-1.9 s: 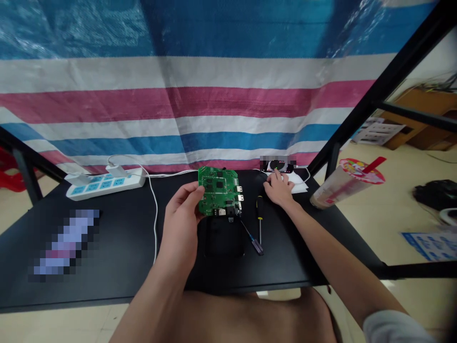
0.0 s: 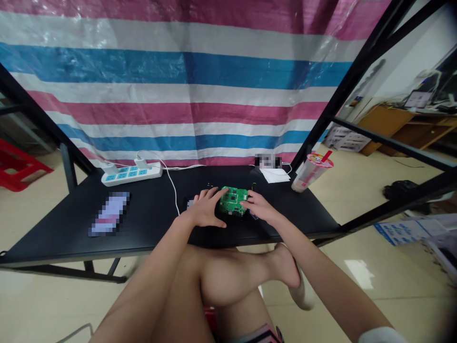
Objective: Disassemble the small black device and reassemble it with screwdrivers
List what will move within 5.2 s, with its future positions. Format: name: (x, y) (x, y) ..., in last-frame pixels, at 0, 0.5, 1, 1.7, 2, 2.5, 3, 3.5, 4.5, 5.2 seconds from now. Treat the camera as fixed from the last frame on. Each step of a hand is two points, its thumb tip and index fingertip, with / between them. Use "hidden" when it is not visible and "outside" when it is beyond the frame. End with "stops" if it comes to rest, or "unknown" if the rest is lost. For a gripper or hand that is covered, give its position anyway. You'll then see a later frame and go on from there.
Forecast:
green circuit board: (233, 201) (230, 207) (231, 209) stops
left hand: (224, 228)/(227, 190) (223, 228)/(228, 189) (225, 229)/(229, 190) (227, 229)/(228, 193) (228, 230)/(227, 198) (229, 230)/(227, 204) (235, 224)/(232, 205) (238, 228)/(234, 219) (207, 209)/(195, 198) (203, 209)/(190, 197)
right hand: (238, 204)/(240, 199) (236, 208)/(235, 191) (237, 210)/(235, 197) (240, 207)/(237, 198) (240, 206)/(235, 198) (238, 209)/(234, 203) (253, 211)/(251, 208) (252, 216)/(251, 209) (254, 213)/(253, 207) (254, 213)/(253, 208)

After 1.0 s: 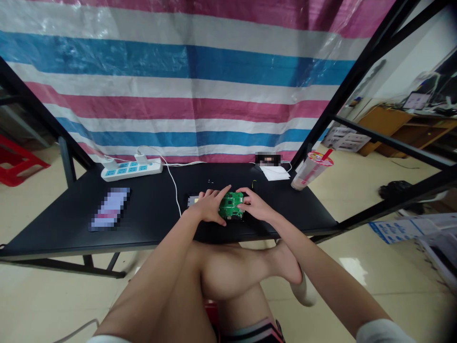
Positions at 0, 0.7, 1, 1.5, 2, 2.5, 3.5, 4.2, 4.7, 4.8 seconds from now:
black device cover with label: (194, 201) (194, 201) (194, 201) (194, 201) (194, 201) (194, 201) (198, 202) (195, 200) (185, 199) (189, 200)
left hand: (226, 225)/(230, 186) (228, 225)/(229, 189) (228, 226)/(227, 195) (229, 225)/(228, 200) (235, 220)/(232, 201) (238, 224)/(234, 215) (208, 205)/(196, 194) (204, 205)/(191, 193) (179, 201)/(179, 194) (178, 202)/(183, 195)
right hand: (237, 206)/(236, 193) (240, 203)/(237, 195) (240, 202)/(235, 195) (239, 205)/(235, 200) (253, 207)/(252, 204) (252, 213)/(251, 206) (254, 210)/(253, 204) stops

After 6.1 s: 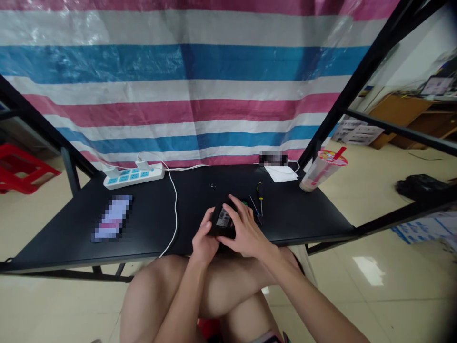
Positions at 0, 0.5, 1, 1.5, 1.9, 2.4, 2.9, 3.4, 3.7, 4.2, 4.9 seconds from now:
black device cover with label: (224, 219) (241, 210) (238, 213) stops
left hand: (208, 221)/(217, 210) (198, 214)/(203, 208) (215, 220)/(217, 209) (226, 221)/(222, 210) stops
right hand: (222, 235)/(223, 206) (242, 231)/(239, 200) (248, 228)/(232, 208) (249, 227)/(232, 210) (246, 230)/(230, 210) (243, 232)/(229, 210) (243, 231)/(229, 210) (240, 220)/(230, 206) (247, 224)/(237, 204) stops

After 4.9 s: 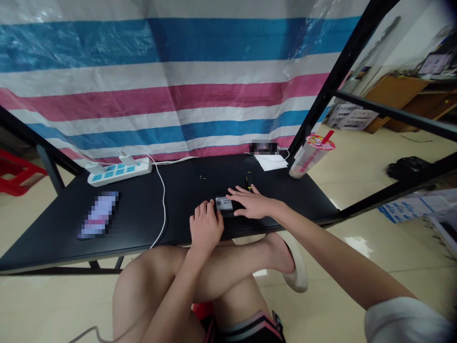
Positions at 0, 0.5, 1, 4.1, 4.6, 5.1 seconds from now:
plastic drink cup with red straw: (310, 156) (310, 156) (310, 156) hidden hidden (338, 229)
left hand: (217, 211)/(213, 201) (226, 210)/(218, 197) (226, 210)/(218, 196) (230, 205)/(224, 193) stops
right hand: (235, 215)/(225, 197) (235, 215)/(225, 197) (250, 190)/(253, 171) unknown

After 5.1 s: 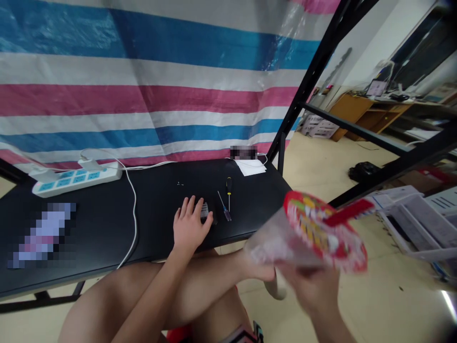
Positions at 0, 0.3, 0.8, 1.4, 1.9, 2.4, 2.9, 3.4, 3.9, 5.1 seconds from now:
black device cover with label: (204, 212) (204, 212) (204, 212) (204, 212) (204, 212) (204, 212) (204, 212) (204, 212) (204, 212) (193, 207)
plastic drink cup with red straw: (303, 236) (304, 175) (287, 173) stops
left hand: (208, 213)/(202, 200) (208, 212)/(202, 200) (207, 212)/(202, 200) (207, 213)/(202, 200) (208, 212)/(202, 200) (208, 212)/(202, 200) (208, 213)/(202, 200) (208, 213)/(202, 199) (208, 212)/(204, 200) (173, 206)/(174, 200)
right hand: (284, 256)/(295, 244) (291, 181)/(308, 175) (277, 177)/(292, 172) (275, 210)/(309, 199) (235, 286)/(233, 271) (221, 276)/(217, 259) (210, 289)/(207, 264) (211, 287)/(208, 264) (210, 285)/(208, 264) unknown

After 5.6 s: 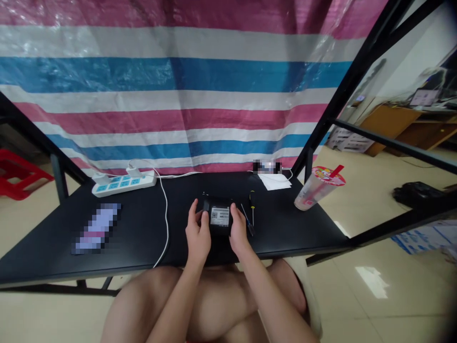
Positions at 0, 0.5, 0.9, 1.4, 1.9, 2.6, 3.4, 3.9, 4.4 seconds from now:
black device cover with label: (218, 214) (219, 221) (217, 220) (216, 227) (216, 226) (211, 225) (215, 228) stops
black device case shell: (218, 223) (219, 230) (217, 231) (216, 236) (216, 237) (214, 236) (223, 239) stops
tiny screw: (207, 194) (207, 194) (207, 194) (207, 194) (207, 194) (207, 195) (221, 211) hidden hidden
left hand: (204, 213)/(197, 202) (209, 213)/(210, 226) (203, 213)/(207, 219) (205, 211)/(205, 217) (201, 209)/(204, 218) (202, 218)/(192, 210) (212, 226)/(208, 215) (221, 231)/(213, 217) (221, 231)/(213, 218)
right hand: (232, 205)/(225, 211) (234, 210)/(227, 217) (233, 210)/(226, 210) (228, 212)/(224, 216) (228, 205)/(222, 214) (208, 196)/(207, 197) (230, 215)/(220, 213) (228, 217)/(216, 214) (229, 218)/(215, 213)

